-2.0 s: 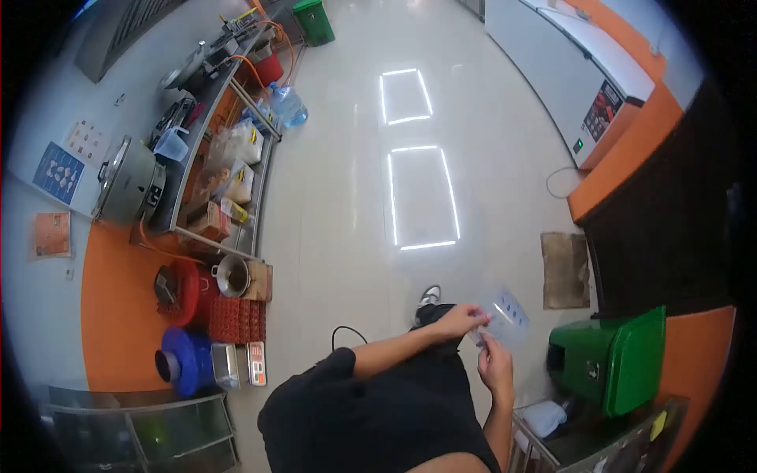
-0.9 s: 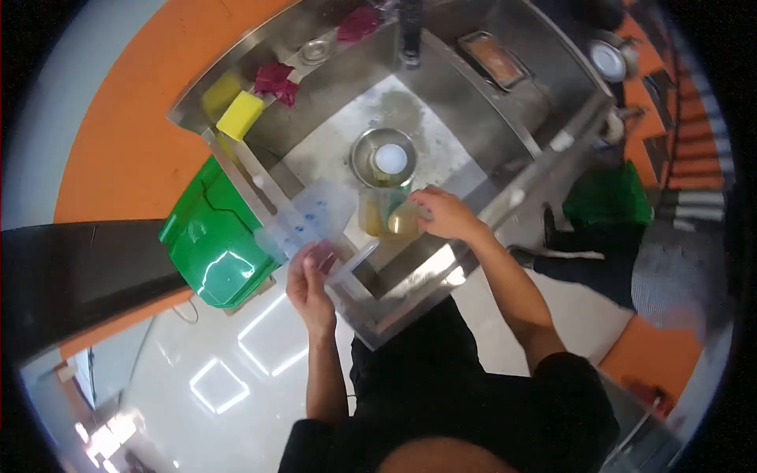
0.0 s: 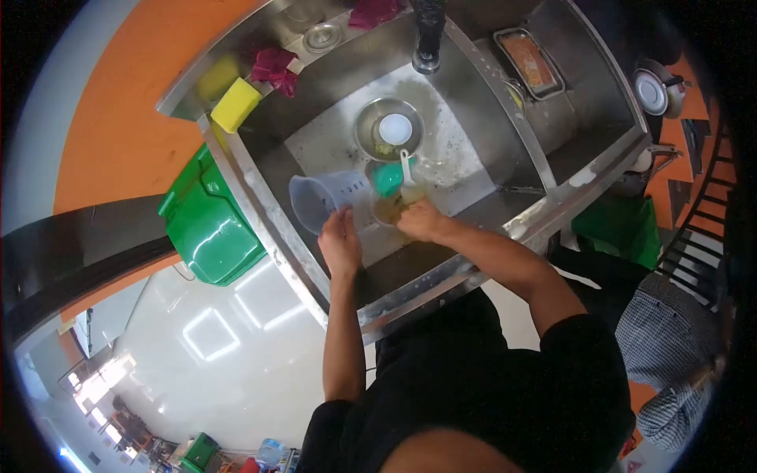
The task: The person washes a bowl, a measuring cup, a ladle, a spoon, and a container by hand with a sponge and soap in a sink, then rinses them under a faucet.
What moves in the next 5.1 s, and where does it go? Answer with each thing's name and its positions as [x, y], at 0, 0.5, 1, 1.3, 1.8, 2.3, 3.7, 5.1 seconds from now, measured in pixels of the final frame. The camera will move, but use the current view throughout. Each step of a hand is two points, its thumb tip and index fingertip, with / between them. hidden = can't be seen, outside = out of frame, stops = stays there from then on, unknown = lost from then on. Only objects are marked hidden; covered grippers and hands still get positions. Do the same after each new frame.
clear plastic measuring cup: [330, 199] [309, 155] stops
yellowish translucent plastic container: [399, 203] [421, 186] stops
green plastic ladle: [389, 179] [389, 179] [389, 179] [365, 175] [361, 148] [343, 171] stops
stainless steel bowl: [389, 129] [389, 129] [389, 129] [390, 103] [373, 108] [384, 100] [392, 110] [391, 112]
small white bowl: [395, 129] [395, 129] [395, 129] [393, 101] [359, 109] [388, 99] [384, 109] [376, 131]
left hand: [349, 210]/[348, 206] [335, 161]/[332, 157] [345, 163]/[325, 163] [351, 175]/[345, 179] [348, 148]/[333, 157] [344, 164]/[333, 161] [415, 140]/[409, 133] [373, 143]/[363, 139]
right hand: [411, 229]/[408, 221] [442, 146]/[444, 142] [417, 124]/[415, 131] [417, 123]/[416, 121] [411, 123]/[412, 109] [416, 122]/[417, 118] [426, 127]/[422, 108] [421, 127]/[423, 113]

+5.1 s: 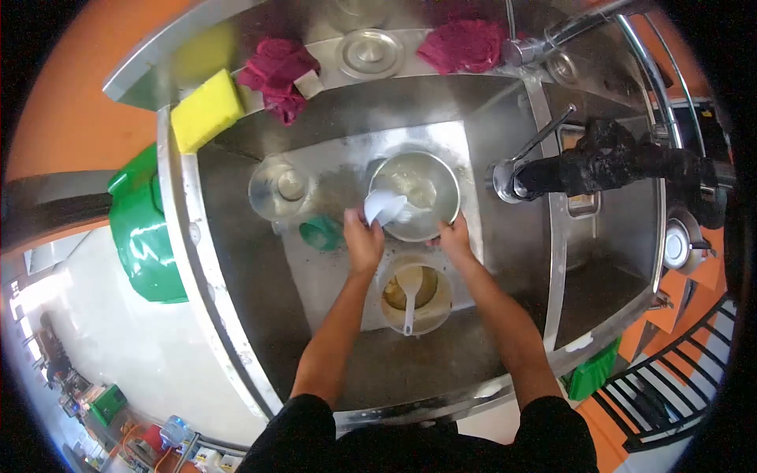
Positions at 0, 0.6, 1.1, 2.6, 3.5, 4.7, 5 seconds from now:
yellowish translucent plastic container: [415, 294] [415, 294] [415, 294] [403, 278] [433, 293] [412, 276] [419, 274]
white plastic rice spoon: [409, 291] [409, 291] [409, 291] [362, 265] [394, 274] [378, 265] [395, 282]
stainless steel bowl: [414, 195] [404, 201] [416, 164] [409, 169] stops
small white bowl: [383, 206] [320, 249] [317, 255] [296, 273] stops
left hand: [373, 217]/[363, 206] [306, 267]/[291, 262] [321, 272]/[300, 282] [307, 305]/[306, 298] [400, 291]/[403, 295] [393, 287]/[394, 288] [311, 280]/[317, 272]
right hand: [439, 216]/[448, 196] [432, 208]/[432, 203] [438, 191]/[436, 186] [428, 283]/[422, 257] [457, 304]/[459, 262] [396, 309]/[418, 257] [442, 292]/[442, 250]

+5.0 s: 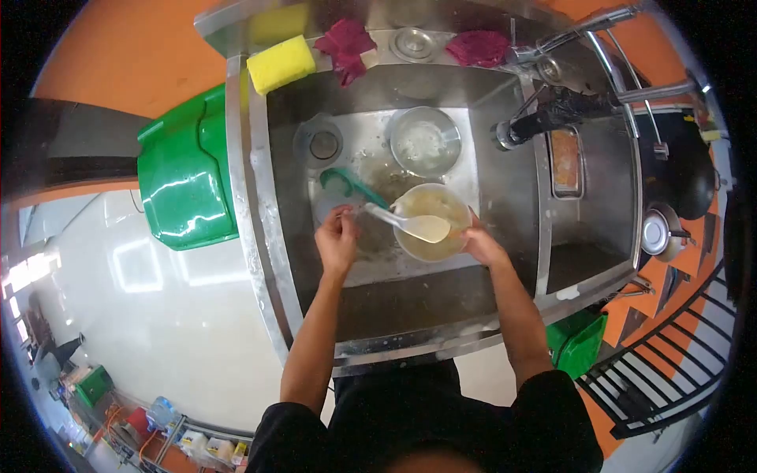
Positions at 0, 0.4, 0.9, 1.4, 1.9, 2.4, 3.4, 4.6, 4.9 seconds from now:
yellowish translucent plastic container: [432, 222] [442, 219] [459, 208] [450, 253] stops
white plastic rice spoon: [414, 225] [372, 141] stops
small white bowl: [330, 206] [333, 212] [364, 228] [372, 231] [414, 238] [484, 248] [469, 275] [425, 282] [410, 272]
soapy yellow-green sponge: hidden hidden hidden [557, 195] [514, 189] [542, 234] [452, 220] [447, 221] [410, 284]
left hand: [350, 210]/[353, 206] [348, 226]/[336, 212] [379, 233]/[374, 229] [383, 225]/[379, 223] [417, 225]/[410, 219] [480, 247]/[481, 237] [467, 274]/[469, 249] [408, 280]/[423, 261] [395, 263]/[411, 255]
right hand: [453, 231]/[451, 202] [443, 240]/[459, 198] [444, 242]/[463, 195] [566, 216]/[571, 210] [521, 197]/[521, 181] [542, 256]/[549, 232] [455, 239]/[445, 218] [441, 233]/[429, 221] [403, 315]/[409, 289]

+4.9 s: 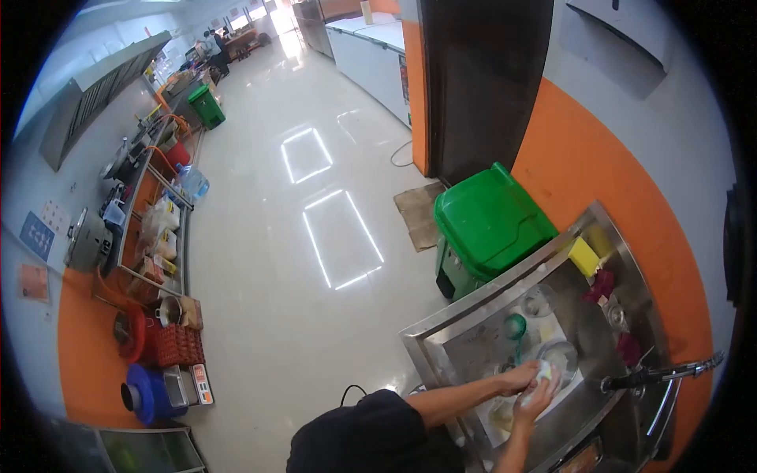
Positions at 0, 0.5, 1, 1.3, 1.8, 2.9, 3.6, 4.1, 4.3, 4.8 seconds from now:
small white bowl: [538, 376] [537, 379] [529, 397] [526, 389] [522, 388] [542, 387] [542, 398] [546, 412] [523, 455] outside
soapy yellow-green sponge: [548, 372] [553, 391] [551, 389] [537, 381] [525, 382] [561, 391] [536, 403] [546, 437] outside outside
left hand: [542, 364]/[548, 370] [540, 368]/[545, 369] [538, 378]/[540, 389] [530, 368]/[538, 372] [530, 372]/[539, 376] [545, 387]/[555, 379] [548, 390]/[553, 393] [550, 409]/[551, 408] [533, 445]/[525, 438] outside/[518, 471]
right hand: [541, 375]/[548, 372] [555, 381]/[555, 380] [552, 379]/[555, 381] [533, 387]/[542, 375] [527, 397]/[532, 388] [557, 401]/[565, 394] [536, 413]/[542, 405] [550, 445]/[559, 436] outside outside

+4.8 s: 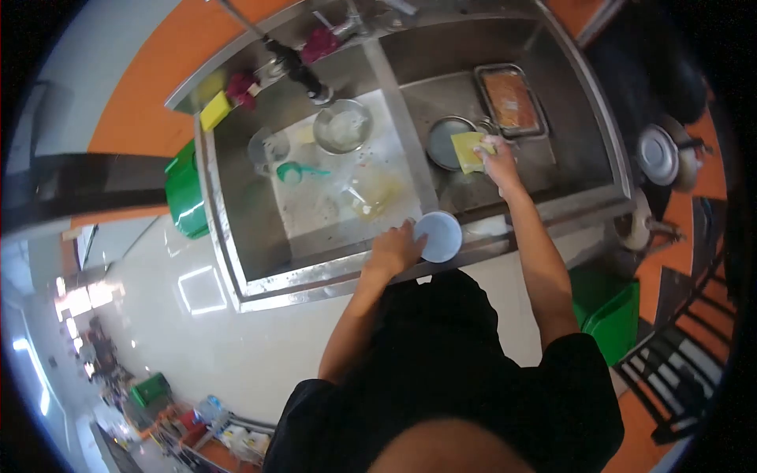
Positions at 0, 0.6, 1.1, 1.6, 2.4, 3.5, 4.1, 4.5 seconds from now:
white plastic rice spoon: [305, 135] [305, 135] [305, 135] [305, 135] hidden [271, 205] [279, 212] [277, 214]
green plastic ladle: [295, 173] [288, 166] [307, 161] [328, 181] stops
soapy yellow-green sponge: [471, 150] hidden hidden [460, 134] hidden [288, 155] [282, 179] [278, 177]
left hand: [422, 232]/[406, 224] [299, 170]/[293, 175] [322, 174]/[319, 176] [322, 197]/[309, 192] [315, 151]/[313, 144] [280, 220]/[283, 223] [273, 204]/[291, 220] [263, 209]/[292, 218]
right hand: [476, 148]/[484, 137] [455, 160]/[459, 151] [459, 164]/[464, 158] [459, 147]/[461, 129] [471, 164]/[473, 151] [287, 168]/[289, 159] [279, 183]/[281, 168] [277, 182]/[284, 174]

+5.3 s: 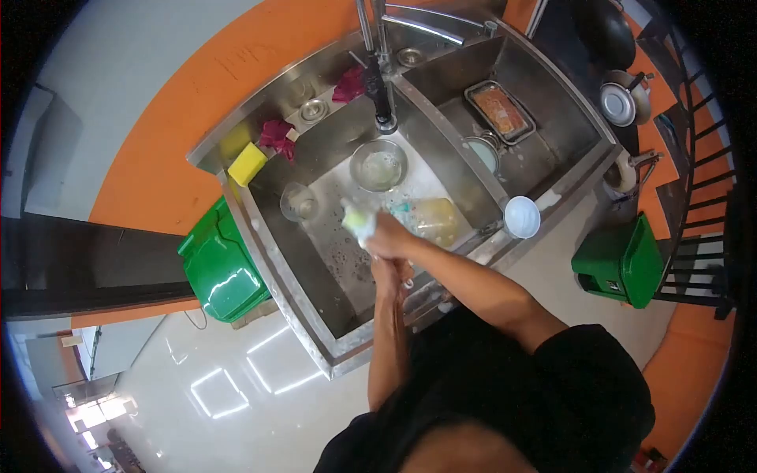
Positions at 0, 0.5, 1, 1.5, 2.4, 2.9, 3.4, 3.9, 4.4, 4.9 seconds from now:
white plastic rice spoon: [374, 246] [363, 233] [322, 212] [302, 217] [318, 225] [306, 208] [391, 224] [385, 218] [374, 207] [385, 210]
soapy yellow-green sponge: [357, 221] [354, 206] [345, 241] [337, 239] [347, 225] [386, 258] [367, 174] [380, 165] [393, 167] [397, 164]
left hand: [365, 238]/[398, 244] [365, 238]/[386, 238] [337, 232]/[343, 217] [314, 239]/[328, 217] [329, 230]/[341, 209] [323, 227]/[340, 219] [395, 246]/[405, 250] [398, 247]/[405, 245] [378, 235]/[389, 229] [387, 228]/[402, 227]
right hand: [359, 222]/[355, 212] [351, 209]/[349, 189] [339, 251]/[340, 232] [344, 244]/[343, 239] [343, 238]/[343, 222] [377, 258]/[374, 246] [360, 177]/[358, 167] [368, 174]/[369, 171] [384, 166]/[384, 158] [385, 163]/[390, 157]

